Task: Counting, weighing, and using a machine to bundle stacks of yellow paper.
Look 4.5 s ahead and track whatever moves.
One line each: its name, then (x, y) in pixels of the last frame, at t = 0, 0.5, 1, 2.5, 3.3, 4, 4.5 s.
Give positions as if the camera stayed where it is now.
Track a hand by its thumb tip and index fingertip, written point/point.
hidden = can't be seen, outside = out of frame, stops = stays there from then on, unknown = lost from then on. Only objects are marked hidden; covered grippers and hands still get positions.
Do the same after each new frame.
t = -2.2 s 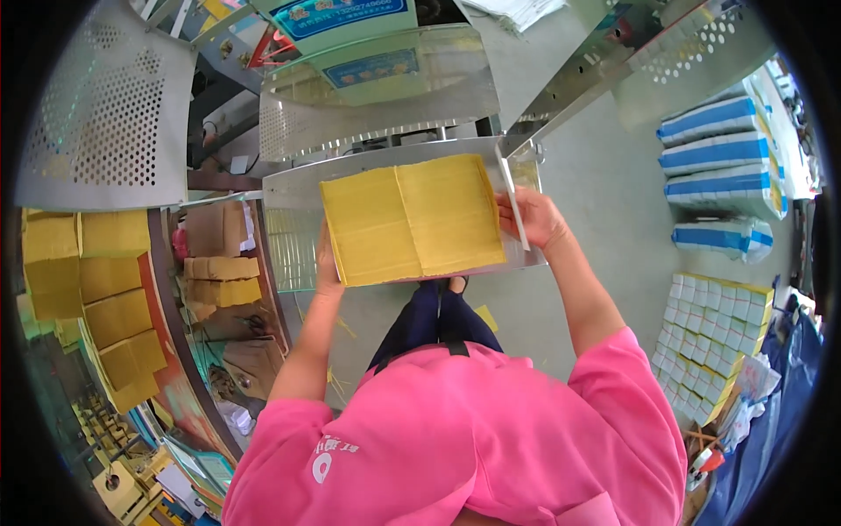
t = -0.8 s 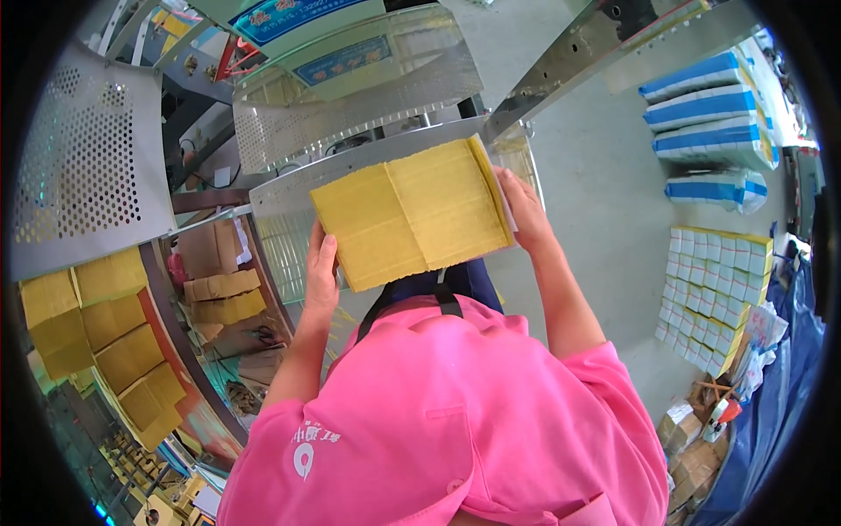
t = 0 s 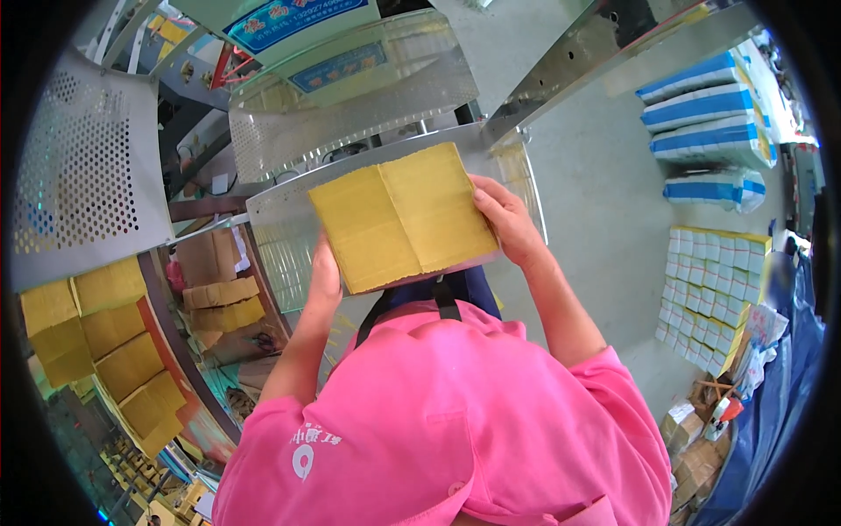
stack of yellow paper: (403, 217) (406, 174) (403, 156) (410, 199) (403, 199) (409, 198) (405, 126)
left hand: (319, 230)/(342, 221) (346, 236)/(346, 213) (356, 214)/(351, 182) (318, 213)/(347, 210) (317, 221)/(337, 215) (332, 224)/(352, 205) (325, 131)/(349, 122)
right hand: (478, 191)/(462, 182) (492, 170)/(486, 155) (475, 159)/(469, 99) (474, 173)/(484, 173) (485, 163)/(472, 170) (488, 167)/(470, 151) (479, 108)/(465, 99)

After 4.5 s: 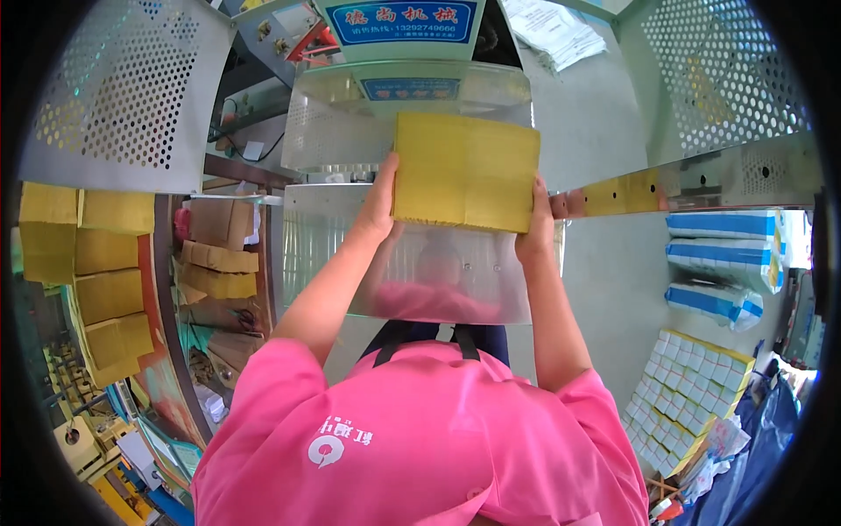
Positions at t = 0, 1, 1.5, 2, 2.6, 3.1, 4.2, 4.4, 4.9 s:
stack of yellow paper: (465, 172) (469, 171) (471, 167) (467, 167) (438, 245) (417, 234) (621, 450) (643, 447) (681, 440)
left hand: (391, 151)/(413, 148) (412, 167)/(412, 151) (422, 164)/(424, 155) (417, 158)/(421, 152) (348, 249)/(364, 252) (354, 224)/(371, 223) (645, 435)/(639, 433) (667, 432)/(659, 429) (695, 420)/(690, 422)
right hand: (538, 179)/(526, 166) (541, 180)/(528, 160) (537, 177)/(533, 176) (523, 182)/(545, 177) (525, 236)/(523, 235) (498, 218)/(495, 214) (608, 467)/(612, 459) (630, 464)/(630, 459) (680, 454)/(680, 450)

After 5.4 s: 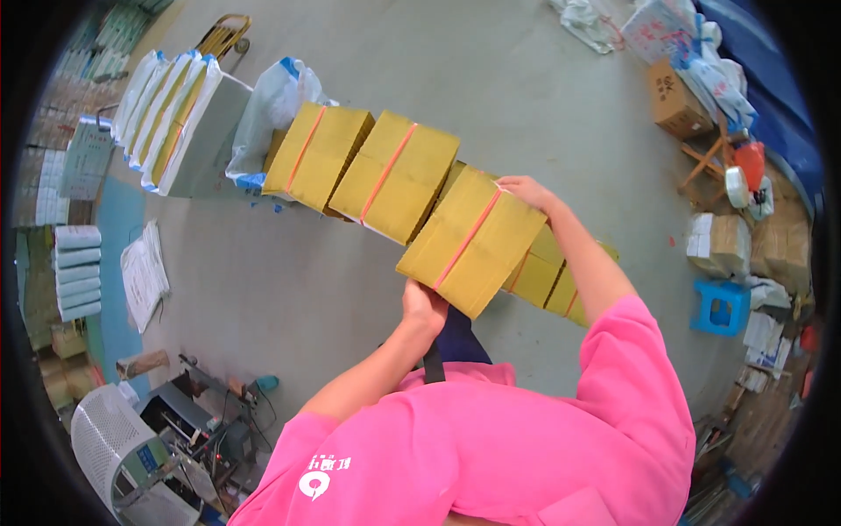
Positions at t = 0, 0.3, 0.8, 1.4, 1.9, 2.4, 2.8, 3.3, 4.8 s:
stack of yellow paper: (472, 241) (477, 223) (479, 214) hidden hidden hidden hidden hidden hidden
left hand: (418, 264)/(436, 256) (428, 252)/(444, 246) (398, 272)/(405, 267) (321, 465)/(324, 454) outside outside outside stops
right hand: (497, 188)/(491, 189) (492, 173)/(485, 176) (492, 156)/(489, 158) (318, 370)/(322, 372) (285, 402)/(284, 397) (272, 479)/(273, 478) outside outside outside

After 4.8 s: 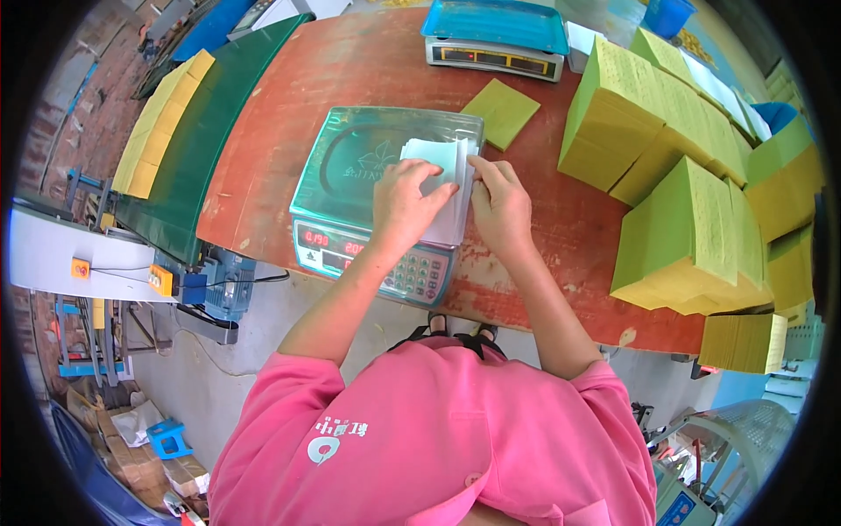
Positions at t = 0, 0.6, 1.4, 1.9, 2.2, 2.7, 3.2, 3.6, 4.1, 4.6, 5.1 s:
stack of yellow paper: (790, 266) (790, 266) (790, 266) (790, 266) (790, 266) (790, 266) (790, 266) (790, 266) (790, 266) (790, 266) (799, 234)
white paper sheet: (436, 187) (441, 185) (434, 185) (441, 184) (440, 188) (440, 188) (417, 180) (490, 148) (790, 264) hidden hidden
white paper sheet: hidden hidden (458, 198) (458, 198) (458, 196) (460, 198) (445, 197) (545, 232) (674, 359) (720, 392) (723, 389)
left hand: (452, 189)/(438, 173) (472, 196)/(451, 159) (429, 178)/(428, 176) (455, 186)/(448, 173) (455, 187)/(441, 176) (452, 189)/(440, 177) (418, 185)/(424, 175) (438, 153)/(408, 60) (802, 244)/(799, 206) unknown
right hand: (483, 185)/(473, 163) (494, 196)/(489, 180) (467, 182)/(459, 169) (482, 187)/(477, 169) (472, 176)/(463, 160) (474, 182)/(467, 163) (438, 183)/(453, 192) (575, 238)/(582, 259) (690, 366)/(685, 368) (728, 397)/(732, 388) (730, 396)/(735, 385)

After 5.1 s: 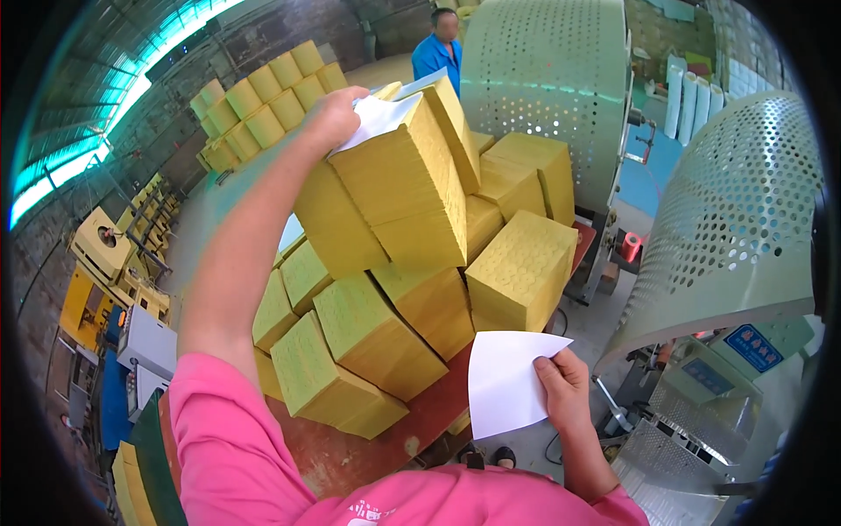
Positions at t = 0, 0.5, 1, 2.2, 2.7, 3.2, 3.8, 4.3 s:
stack of yellow paper: (405, 188) (403, 190) (395, 197) (400, 188) (305, 252) (658, 434) (633, 491) (633, 491)
white paper sheet: (377, 118) (388, 121) (402, 115) (371, 142) (499, 287) (606, 427) (617, 483) (641, 481)
white paper sheet: (510, 380) (552, 327) (468, 234) (461, 238) (521, 336) outside outside (687, 513)
left hand: (348, 115)/(362, 92) (356, 115)/(366, 105) (396, 124)/(390, 117) (362, 132)/(376, 110) (169, 184)/(175, 114) (633, 436)/(651, 406) (611, 493)/(618, 477) (642, 487)/(643, 481)
right hand: (538, 362)/(530, 349) (556, 325)/(546, 304) (487, 223)/(482, 223) (485, 231)/(470, 218) (575, 323)/(557, 292) unknown

